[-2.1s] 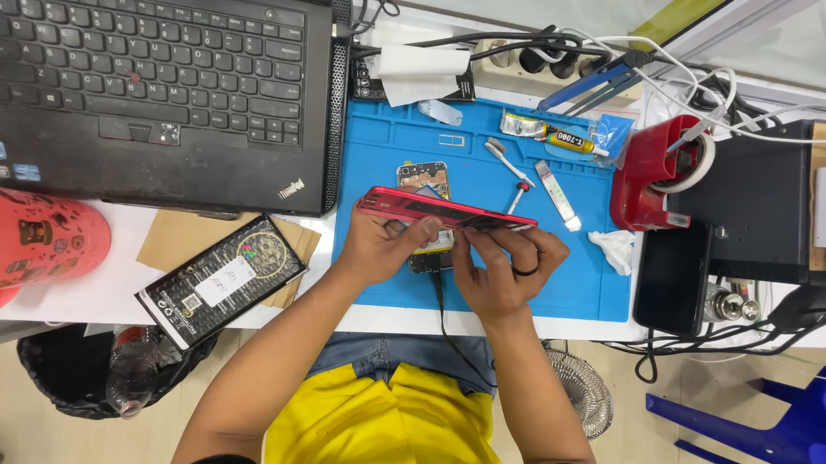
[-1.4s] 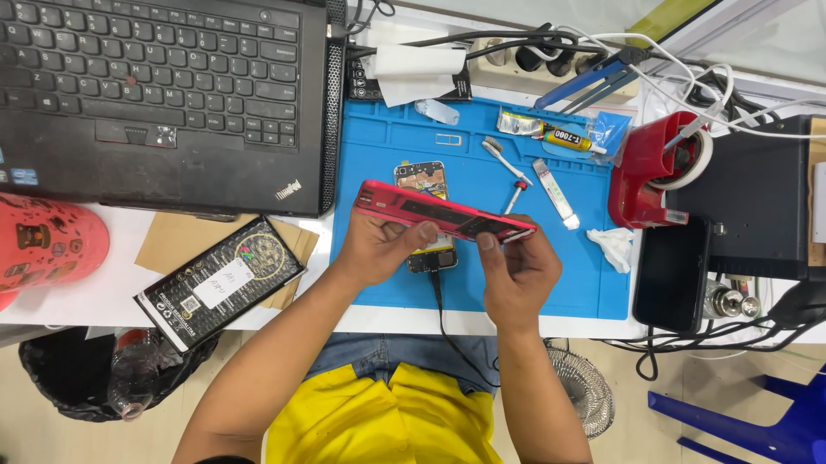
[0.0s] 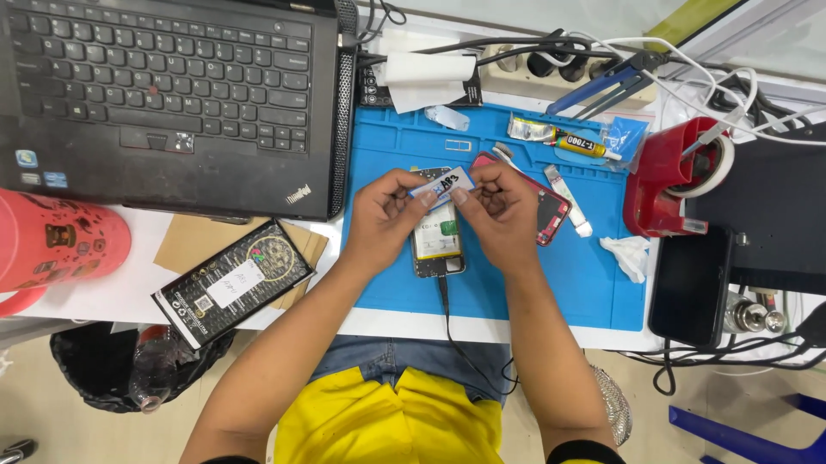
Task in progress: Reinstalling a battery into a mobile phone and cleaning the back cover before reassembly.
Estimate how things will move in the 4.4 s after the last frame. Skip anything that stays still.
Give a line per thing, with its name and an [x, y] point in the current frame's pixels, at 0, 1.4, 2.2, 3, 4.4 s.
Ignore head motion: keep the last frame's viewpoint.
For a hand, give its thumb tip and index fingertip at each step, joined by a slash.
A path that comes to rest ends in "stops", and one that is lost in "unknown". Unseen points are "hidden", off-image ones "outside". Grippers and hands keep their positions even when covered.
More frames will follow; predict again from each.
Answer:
small light-blue pry card: [441, 188] [390, 175] [420, 192] [411, 195] [398, 186]
left hand: [434, 195]/[436, 185] [398, 176]/[398, 169] [429, 198]/[426, 190] [421, 194]/[420, 190] [408, 184]/[406, 184]
right hand: [459, 187]/[465, 184] [541, 158]/[530, 155] [709, 167]/[707, 161] [621, 226]/[616, 219] [542, 248]/[596, 194]

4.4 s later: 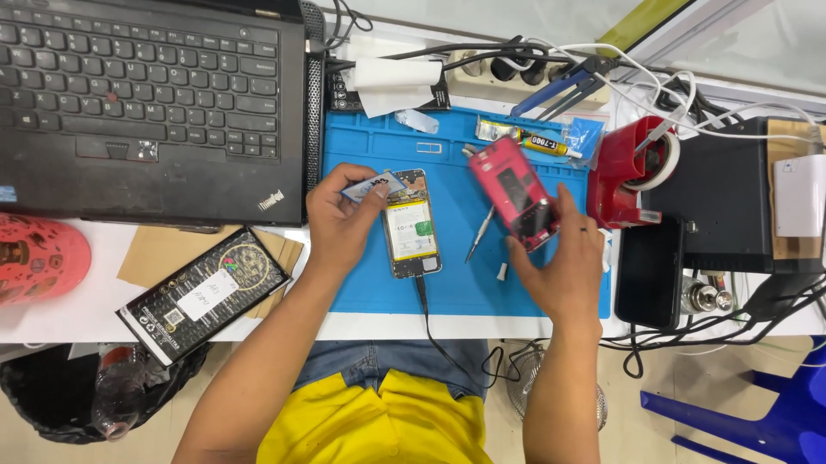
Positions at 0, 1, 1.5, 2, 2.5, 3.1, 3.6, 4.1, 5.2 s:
red phone back cover: [514, 192] [467, 214] stops
small light-blue pry card: [373, 187] [365, 182] [390, 194] [395, 204] [389, 206] [393, 207] [392, 208] [397, 211] [390, 201]
small white glue cap: [502, 271] [502, 271] [496, 269] [498, 269] [422, 209] [424, 205] [423, 204] [418, 201] [518, 225]
left hand: [382, 184]/[380, 185] [372, 179]/[372, 182] [399, 193]/[398, 189] [403, 204]/[406, 196] [408, 201]/[413, 192] [413, 203]/[416, 196] [416, 205]/[415, 197] [413, 203]/[418, 197] [396, 195]/[402, 195]
right hand: [514, 242]/[561, 189] [524, 257]/[525, 240] [504, 274]/[495, 261] [505, 269]/[500, 266] [423, 212]/[420, 193] [431, 209]/[424, 195] [435, 210]/[426, 195] [429, 209]/[424, 196] [520, 230]/[518, 218]

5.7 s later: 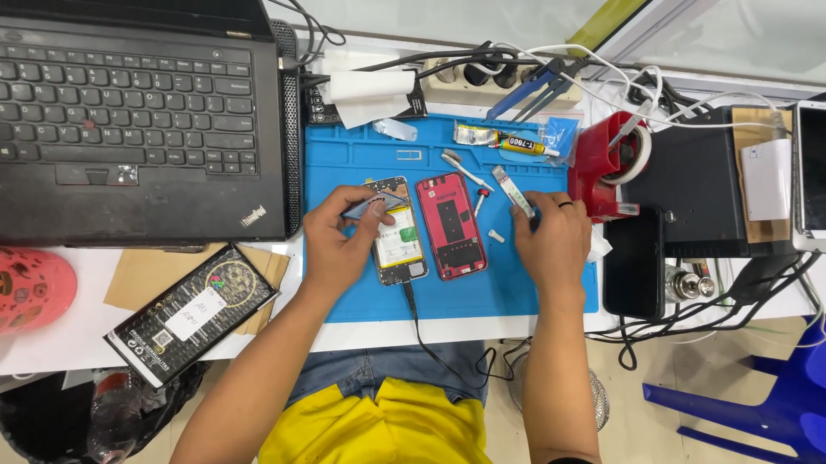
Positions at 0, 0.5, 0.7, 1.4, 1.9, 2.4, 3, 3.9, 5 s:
small light-blue pry card: [373, 205] [371, 204] [372, 203] [383, 220] [380, 223] [386, 223] [388, 220] [390, 216] [385, 204]
white glue tube: [514, 192] [523, 179] [532, 191] [413, 228] [402, 227] [397, 225] hidden hidden [507, 225]
left hand: [377, 201]/[382, 202] [375, 199]/[378, 200] [377, 200]/[380, 201] [393, 215]/[398, 210] [389, 214]/[394, 205] [384, 217]/[392, 212] [386, 216]/[391, 209] [380, 218]/[389, 219] [373, 201]/[377, 190]
right hand: [522, 209]/[528, 200] [532, 195]/[538, 193] [538, 191]/[549, 186] [434, 236]/[426, 192] [412, 230]/[404, 205] [404, 229]/[399, 212] [412, 232]/[405, 220] [397, 230]/[396, 220] [522, 238]/[525, 226]

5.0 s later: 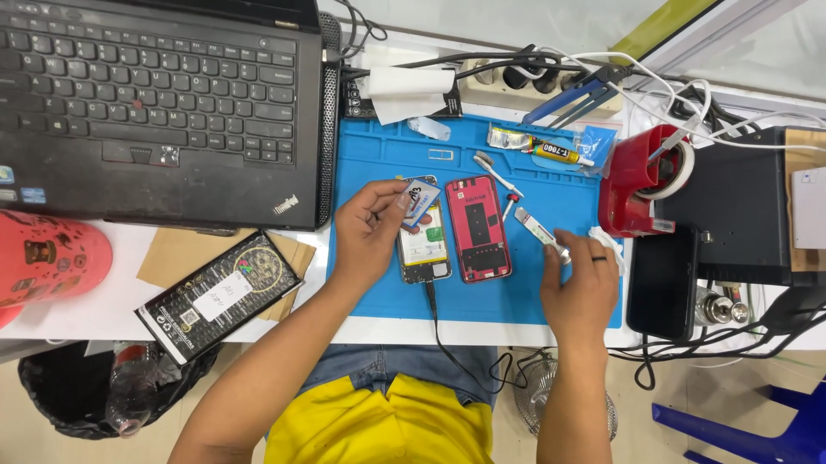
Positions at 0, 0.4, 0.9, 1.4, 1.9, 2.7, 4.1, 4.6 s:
small light-blue pry card: [418, 201] [407, 194] [408, 196] [412, 194] [403, 189] [391, 190] [395, 197] [393, 197]
left hand: [407, 197]/[411, 186] [396, 190]/[402, 180] [400, 192]/[406, 183] [404, 189]/[410, 181] [405, 190]/[401, 178] [396, 192]/[389, 182] [403, 196]/[401, 193] [399, 195]/[399, 193]
right hand: [552, 245]/[556, 234] [562, 273]/[557, 261] [561, 243]/[558, 224] [535, 195]/[533, 180] [534, 195]/[531, 185] [566, 191]/[559, 189] [580, 188]/[576, 185] [577, 188]/[574, 179]

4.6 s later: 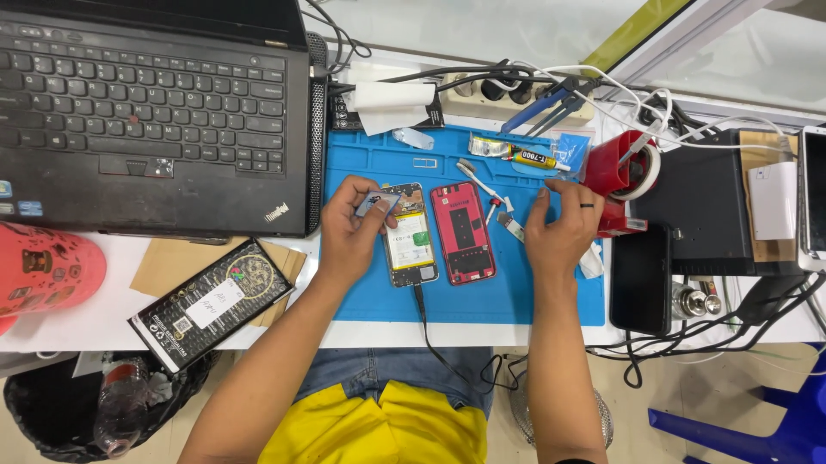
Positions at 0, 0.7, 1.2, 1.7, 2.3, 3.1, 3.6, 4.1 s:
small light-blue pry card: [376, 204] [384, 209] [394, 207] [389, 209] [392, 215] [387, 228] stops
crumpled yellow and silver glue tube: [490, 147] [484, 142] [477, 214] [428, 212] [410, 206] hidden hidden hidden
left hand: [382, 202]/[381, 200] [390, 207]/[389, 209] [398, 206]/[403, 202] [394, 201]/[401, 198] [401, 210]/[404, 203] [398, 212]/[404, 208] stops
right hand: [550, 191]/[546, 183] [473, 153]/[464, 137] [481, 179]/[492, 181] [423, 206]/[421, 183] [420, 207]/[411, 195] [406, 215]/[401, 211] stops

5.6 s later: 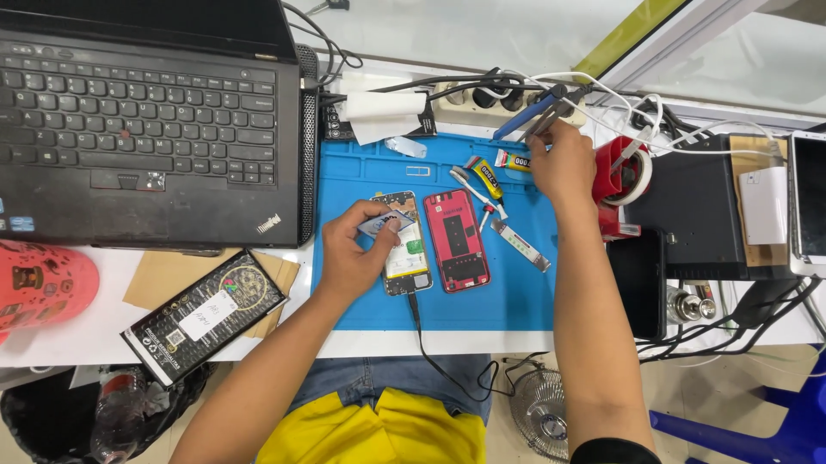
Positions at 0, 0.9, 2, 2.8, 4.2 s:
metal tweezers: [547, 122] [511, 218] [415, 236] [411, 225] [467, 194]
left hand: [393, 220]/[393, 223] [393, 219]/[400, 215] [399, 222]/[401, 216] [398, 226]/[401, 224] [392, 224]/[390, 194]
right hand: [538, 140]/[541, 134] [482, 226]/[494, 174] [420, 244]/[411, 216] [412, 236]/[406, 217] [412, 215]/[407, 212]

